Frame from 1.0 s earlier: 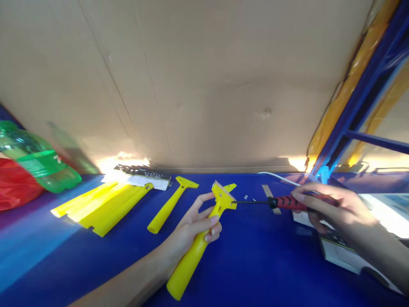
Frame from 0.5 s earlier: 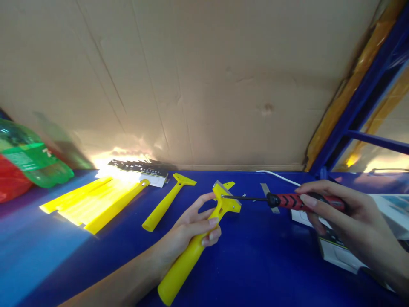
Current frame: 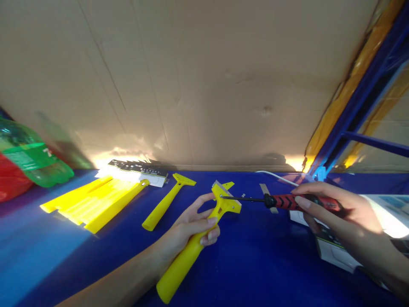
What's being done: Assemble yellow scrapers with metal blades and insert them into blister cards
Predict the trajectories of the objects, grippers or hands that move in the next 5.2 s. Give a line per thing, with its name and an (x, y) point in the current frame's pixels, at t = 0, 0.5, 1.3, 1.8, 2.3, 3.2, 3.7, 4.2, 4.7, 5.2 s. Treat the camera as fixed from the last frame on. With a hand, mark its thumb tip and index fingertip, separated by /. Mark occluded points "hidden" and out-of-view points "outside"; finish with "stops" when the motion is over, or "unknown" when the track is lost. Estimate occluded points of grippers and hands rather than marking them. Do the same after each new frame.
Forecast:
red and black screwdriver: (288, 201) (286, 201) (286, 202) (288, 209) (283, 199) (283, 202) (282, 201) (282, 201) stops
left hand: (220, 219)/(219, 198) (216, 217)/(217, 195) (218, 220)/(218, 198) (223, 217)/(217, 197) (221, 216)/(216, 195) (223, 217)/(216, 194) (223, 216)/(216, 194) (222, 217)/(214, 192) stops
right hand: (294, 196)/(293, 196) (293, 195)/(292, 195) (293, 201)/(293, 197) (298, 208)/(295, 188) (302, 191)/(294, 185) (300, 191)/(288, 183) (301, 192)/(294, 175) (298, 199)/(293, 176) (288, 211)/(286, 187) (292, 204)/(290, 188)

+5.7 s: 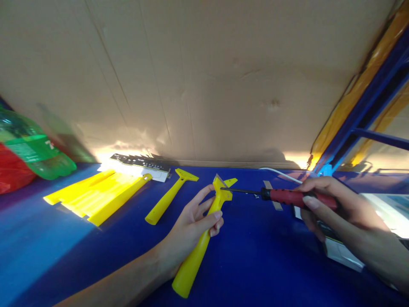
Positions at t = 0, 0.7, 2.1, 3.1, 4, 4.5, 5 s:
yellow scraper with metal blade: (204, 236) (205, 236) (205, 235) (198, 232) (198, 233) (224, 225) (256, 226)
red and black screwdriver: (286, 196) (289, 198) (290, 195) (278, 214) (274, 203) (297, 218) (297, 218)
black and white card sleeve: (347, 252) (347, 252) (347, 252) (347, 252) (347, 252) (347, 252) (379, 250)
left hand: (230, 211)/(218, 186) (231, 210)/(219, 183) (226, 209)/(215, 180) (223, 206)/(211, 182) (227, 207)/(228, 195) (254, 204)/(241, 183) (293, 207)/(271, 185)
right hand: (302, 193)/(299, 190) (307, 184)/(293, 190) (301, 195)/(292, 188) (273, 219)/(262, 211) (266, 204)/(260, 193) (305, 206)/(303, 194) (343, 256)/(330, 225)

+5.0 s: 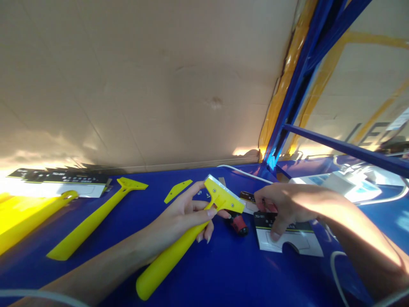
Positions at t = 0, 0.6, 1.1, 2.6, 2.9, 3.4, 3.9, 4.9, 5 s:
yellow scraper with metal blade: (190, 235) (171, 230) (121, 210) (124, 218) (127, 218) (129, 211) (132, 201) (166, 211) (168, 212)
black and white card sleeve: (288, 235) hidden (116, 214) (90, 272) hidden (93, 272) hidden (77, 289) (81, 286)
left hand: (223, 208)/(215, 186) (201, 197)/(202, 183) (113, 180)/(123, 176) (134, 198)/(123, 189) (137, 199)/(128, 188) (136, 191)/(125, 182) (136, 182)/(125, 170) (158, 199)/(137, 173) (157, 198)/(141, 177)
right hand: (273, 241)/(268, 214) (245, 167)/(250, 175) (182, 188)/(181, 168) (176, 212)/(189, 215) (175, 210)/(191, 215) (175, 214)/(180, 228) (166, 232)/(182, 247) (170, 215)/(178, 230) (171, 215)/(181, 228)

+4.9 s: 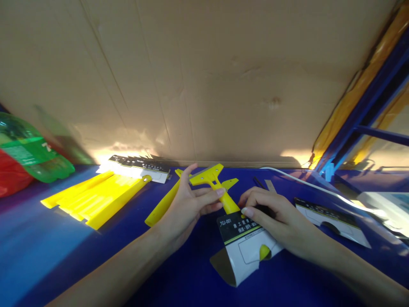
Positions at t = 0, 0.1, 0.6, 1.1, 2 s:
yellow scraper with metal blade: (227, 202) (227, 203) (230, 209) (254, 236) (248, 227)
black and white card sleeve: (248, 243) (249, 241) (254, 223) (248, 214) (237, 192)
left hand: (224, 190)/(198, 165) (221, 189)/(201, 169) (220, 190)/(205, 181) (237, 194)/(223, 184) (239, 195)/(224, 170)
right hand: (240, 206)/(248, 221) (241, 206)/(250, 220) (247, 195)/(256, 209) (251, 192)/(262, 203) (247, 198)/(246, 171)

